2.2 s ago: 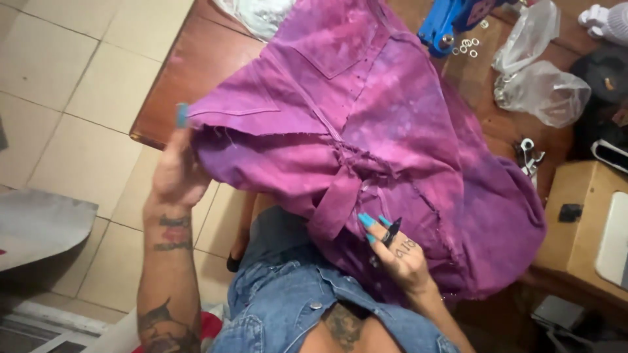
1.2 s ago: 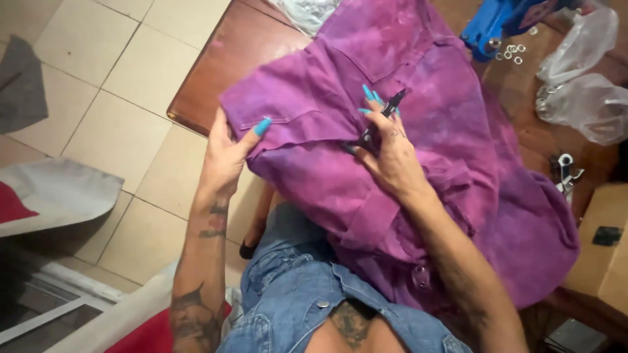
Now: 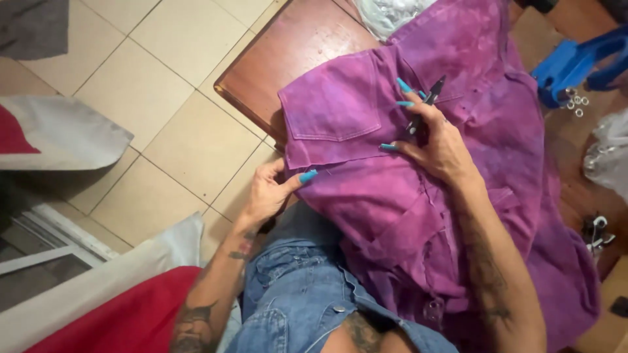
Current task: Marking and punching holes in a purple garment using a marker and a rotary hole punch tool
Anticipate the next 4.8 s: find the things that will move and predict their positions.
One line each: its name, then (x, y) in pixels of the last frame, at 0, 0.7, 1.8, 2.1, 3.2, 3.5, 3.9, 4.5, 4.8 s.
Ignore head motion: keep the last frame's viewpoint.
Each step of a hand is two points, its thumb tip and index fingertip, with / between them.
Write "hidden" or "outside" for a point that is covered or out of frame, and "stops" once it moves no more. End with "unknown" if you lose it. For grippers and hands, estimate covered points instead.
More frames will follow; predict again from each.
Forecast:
purple tie-dye garment: (442, 172) (445, 176) (450, 174) (444, 155) stops
black marker: (425, 106) (429, 103) (440, 94) (456, 94) (342, 134) (343, 133) (339, 132) (335, 131) (342, 125)
left hand: (317, 173)/(313, 165) (304, 152)/(293, 143) (312, 154)/(310, 93) (297, 152)/(295, 99) (283, 113)/(285, 104) (285, 112)/(285, 100) (286, 116)/(282, 100) stops
right hand: (386, 143)/(402, 107) (390, 144)/(413, 102) (400, 135)/(426, 88) (412, 132)/(445, 93) (337, 133)/(343, 125) (337, 134)/(342, 126) (334, 134)/(338, 124) (328, 133)/(333, 124) (335, 130)/(339, 121)

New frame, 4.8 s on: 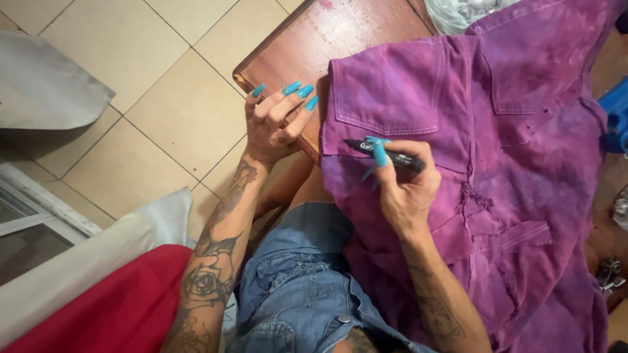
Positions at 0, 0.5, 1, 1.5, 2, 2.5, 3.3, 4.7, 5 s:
black marker: (385, 153) (377, 155) (375, 155) (427, 157) (416, 163) (400, 159) (399, 157) (407, 156) (435, 159)
left hand: (314, 130)/(313, 106) (313, 130)/(315, 105) (316, 139)/(314, 105) (315, 131)/(313, 105) (314, 153)/(328, 147) (310, 155)/(318, 149) (316, 150)/(323, 146) stops
right hand: (375, 158)/(381, 147) (365, 157)/(373, 146) (365, 154)/(372, 144) (423, 154)/(425, 152) (404, 160)/(419, 152) (389, 157)/(398, 148) (387, 158)/(396, 149) (401, 157)/(408, 150) (431, 157)/(436, 154)

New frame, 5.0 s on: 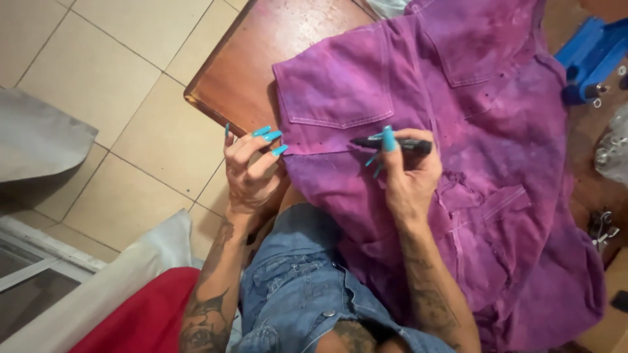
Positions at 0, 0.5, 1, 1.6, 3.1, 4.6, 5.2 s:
black marker: (391, 144) (380, 145) (381, 145) (380, 146) (400, 150) (426, 153) (426, 153)
right hand: (386, 143)/(392, 138) (372, 143)/(377, 136) (374, 144)/(379, 138) (370, 147)/(377, 140) (394, 144)/(401, 141) (418, 145)/(424, 146) (418, 142)/(423, 144)

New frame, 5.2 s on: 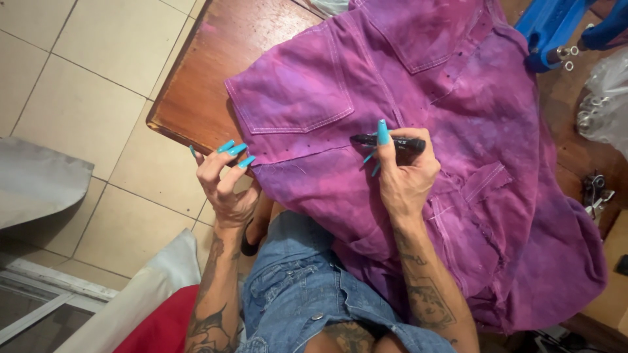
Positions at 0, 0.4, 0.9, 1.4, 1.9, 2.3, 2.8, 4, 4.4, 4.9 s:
black marker: (389, 142) (392, 142) (421, 142) (416, 143) (416, 142) (441, 143) (438, 142) outside (624, 317) outside
left hand: (260, 160)/(245, 164) (261, 161)/(246, 164) (264, 159)/(246, 164) (260, 158)/(245, 165) (261, 159)/(246, 165) (260, 160)/(244, 165) (258, 159)/(246, 166) (242, 204)/(238, 183) (549, 275)/(573, 257) outside
right hand: (379, 133)/(385, 134) (380, 134)/(386, 138) (411, 134)/(418, 136) (406, 134)/(413, 136) (410, 130)/(416, 135) (438, 129)/(440, 136) (435, 128)/(440, 135) outside (616, 329)/(615, 314) outside

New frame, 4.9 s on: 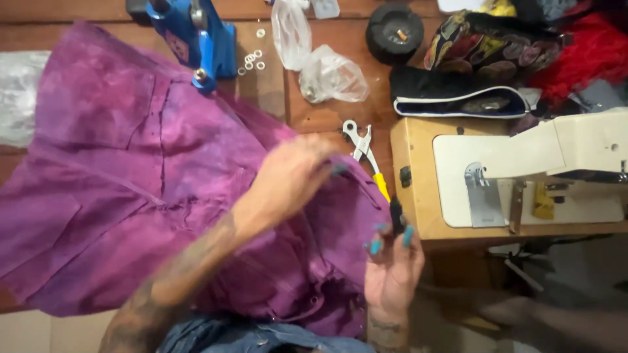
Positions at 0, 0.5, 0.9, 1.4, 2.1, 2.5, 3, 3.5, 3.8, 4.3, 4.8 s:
purple tie-dye garment: (186, 196) (194, 193) (188, 197) (188, 204) (188, 204) (188, 204) (166, 203) (2, 341) outside outside (140, 330)
black marker: (396, 218) (391, 161) (360, 107) (346, 113) stops
yellow-handled rotary hole punch: (365, 152) (365, 152) (365, 152) (357, 151) (390, 267) (291, 192) (263, 165) (261, 206) (230, 254) outside outside
left hand: (335, 168)/(341, 156) (309, 201)/(314, 185) (278, 232)/(287, 207) (95, 304)/(72, 292) (165, 281)/(146, 250) outside (26, 107)/(12, 106) unknown
right hand: (404, 236)/(397, 221) (384, 168)/(392, 158) (365, 128)/(385, 99) (329, 167)/(367, 161) (399, 309)/(413, 268) (259, 215)/(283, 188) (238, 191)/(253, 172) (197, 243)/(212, 175) (169, 302)/(180, 247) outside outside

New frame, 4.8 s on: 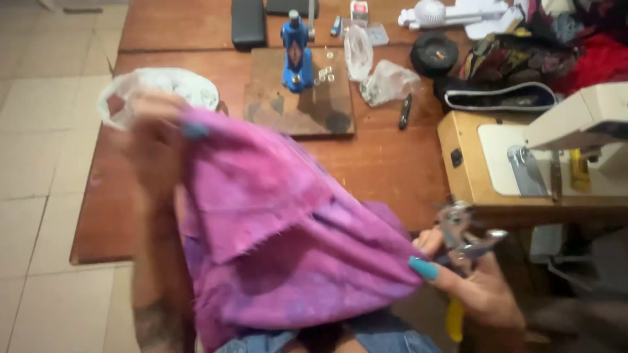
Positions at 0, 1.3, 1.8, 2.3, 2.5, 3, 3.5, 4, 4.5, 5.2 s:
purple tie-dye garment: (285, 240) (278, 216) (278, 214) (266, 215) (266, 215) (266, 215) (253, 221) (254, 224) (258, 206) (254, 206)
yellow-handled rotary hole punch: (463, 257) (387, 253) (408, 153) (405, 150) (396, 147) (396, 210) (381, 195) (379, 195) (335, 218) (380, 208)
left hand: (181, 116)/(178, 122) (301, 175)/(299, 156) (303, 220)/(312, 190) (350, 195)/(352, 166) (372, 194)/(367, 195) (353, 226)/(360, 224) (283, 207)/(287, 184) (258, 191)/(264, 171) (280, 174)/(287, 169) (279, 182)/(288, 171)
right hand: (421, 271)/(425, 262) (379, 257)/(366, 248) (393, 140)/(380, 145) (402, 129)/(377, 126) (405, 130)/(368, 124) (342, 242)/(329, 207) (346, 234)/(338, 205) (364, 223)/(353, 213) (332, 248)/(329, 258) (364, 243)/(370, 228)

